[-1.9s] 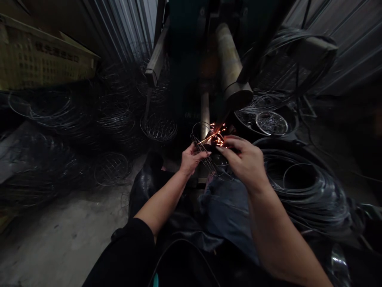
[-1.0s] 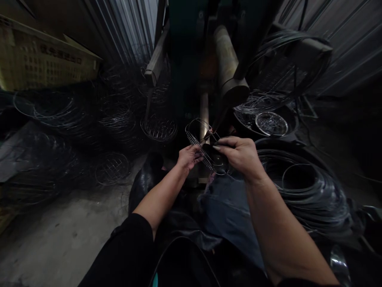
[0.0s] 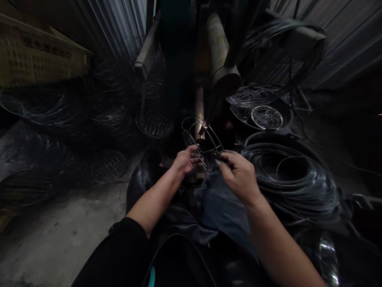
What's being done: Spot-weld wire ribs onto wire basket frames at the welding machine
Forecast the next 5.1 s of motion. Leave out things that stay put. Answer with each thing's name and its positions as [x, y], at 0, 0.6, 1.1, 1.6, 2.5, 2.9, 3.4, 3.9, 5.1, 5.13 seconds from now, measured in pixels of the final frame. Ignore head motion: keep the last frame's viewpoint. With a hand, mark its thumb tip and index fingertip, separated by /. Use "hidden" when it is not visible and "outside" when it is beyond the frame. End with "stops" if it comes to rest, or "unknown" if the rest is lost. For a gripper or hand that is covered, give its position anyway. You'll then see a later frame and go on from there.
round wire basket frame: [203, 145] [198, 144] [198, 143] [200, 140] [206, 144] [202, 143] [204, 140] [201, 143] [202, 158] [203, 162]
left hand: [198, 146]/[198, 149] [192, 142]/[194, 149] [193, 141]/[195, 148] [194, 138]/[196, 146] [202, 161]/[196, 141] [203, 156]/[193, 139] [203, 149]/[191, 135] [203, 152]/[193, 136] [200, 173]/[194, 154] [201, 177]/[194, 157]
right hand: [221, 162]/[216, 159] [211, 153]/[209, 152] [210, 153]/[209, 153] [211, 146]/[209, 147] [227, 164]/[229, 157] [219, 155]/[219, 150] [213, 136]/[215, 132] [210, 137]/[214, 133] [210, 186]/[212, 178] [207, 196]/[208, 188]

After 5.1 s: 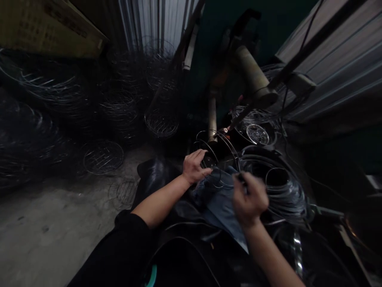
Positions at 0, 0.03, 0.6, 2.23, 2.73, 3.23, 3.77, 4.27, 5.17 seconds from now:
round wire basket frame: [217, 157] [218, 160] [266, 171] hidden hidden hidden hidden hidden hidden
round wire basket frame: [124, 194] [124, 194] hidden [124, 192] [126, 174] [128, 147] [201, 178] [215, 174] [207, 177]
thin wire ring: hidden hidden hidden hidden hidden hidden hidden [288, 181] [280, 223]
left hand: [213, 170]/[209, 152] [214, 173]/[210, 155] [268, 193]/[268, 170] [141, 197]/[135, 196] unknown
right hand: [230, 179]/[231, 173] [226, 187]/[226, 181] [251, 202]/[258, 187] unknown

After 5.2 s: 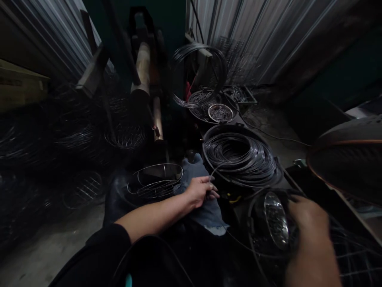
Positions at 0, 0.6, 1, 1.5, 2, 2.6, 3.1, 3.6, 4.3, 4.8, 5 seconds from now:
round wire basket frame: [155, 181] [161, 184] [159, 179] [157, 161] [161, 155] [162, 154] [161, 147] [160, 144] [159, 142] [163, 142] [162, 144]
thin wire ring: [230, 199] [172, 172] [129, 172] [149, 150] [155, 143] [155, 143] [155, 138] [154, 134] [154, 133] [159, 135] [159, 137]
left hand: [215, 186]/[216, 178] [150, 194]/[150, 181] [138, 190]/[133, 173] [139, 162]/[142, 155] [143, 155]/[146, 151] [145, 157]/[147, 155] [144, 150]/[145, 147] [145, 145]/[145, 143] [144, 145]/[140, 137] [169, 157]/[156, 144] [173, 158]/[158, 143]

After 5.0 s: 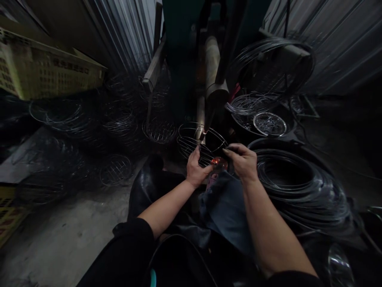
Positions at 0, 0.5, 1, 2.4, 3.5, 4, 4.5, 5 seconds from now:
round wire basket frame: [202, 147] [206, 156] [201, 149] [199, 147] [198, 147] [200, 146] [201, 150] [200, 146]
thin wire ring: [204, 139] [210, 149] [205, 143] [203, 143] [202, 142] [203, 141] [205, 145] [204, 141]
left hand: [214, 165]/[200, 145] [202, 167]/[194, 148] [200, 155]/[199, 140] [199, 152]/[189, 136] [196, 149]/[192, 141] [198, 150]/[195, 143] [197, 151]/[195, 149] [196, 147]/[196, 149]
right hand: [224, 149]/[227, 148] [219, 152]/[221, 155] [211, 146]/[212, 148] [210, 144]/[208, 144] [207, 141]/[204, 144] [206, 138]/[203, 140] [220, 163]/[218, 162] [212, 144]/[209, 146]

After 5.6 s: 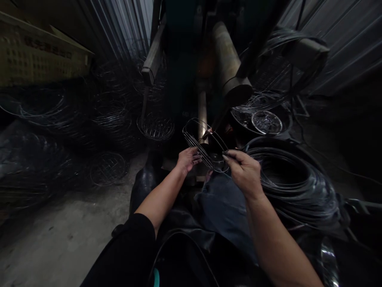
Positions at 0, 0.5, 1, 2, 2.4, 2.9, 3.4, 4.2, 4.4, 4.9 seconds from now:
left hand: [199, 147]/[198, 149] [200, 147]/[198, 151] [194, 146]/[195, 153] [212, 165]/[205, 145] [208, 156]/[197, 137] [209, 158]/[198, 139] [203, 146]/[195, 140] [202, 150]/[199, 148] [198, 147]/[196, 146] [200, 144]/[198, 146]
right hand: [226, 156]/[223, 155] [227, 158]/[225, 157] [220, 160]/[217, 159] [228, 168]/[226, 166] [218, 144]/[214, 145] [229, 167]/[229, 164] [217, 143]/[213, 143] [229, 162]/[226, 161] [223, 152]/[220, 153] [221, 145]/[218, 145]

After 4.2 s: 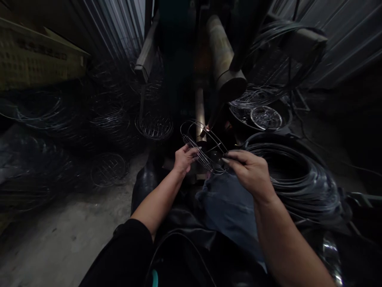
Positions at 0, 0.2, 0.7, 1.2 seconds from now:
left hand: [200, 148]/[197, 146] [195, 145]/[193, 144] [198, 142]/[196, 144] [197, 140]/[198, 144]
right hand: [226, 159]/[223, 158] [219, 149]/[216, 150] [218, 142]/[215, 143] [218, 142]/[217, 142]

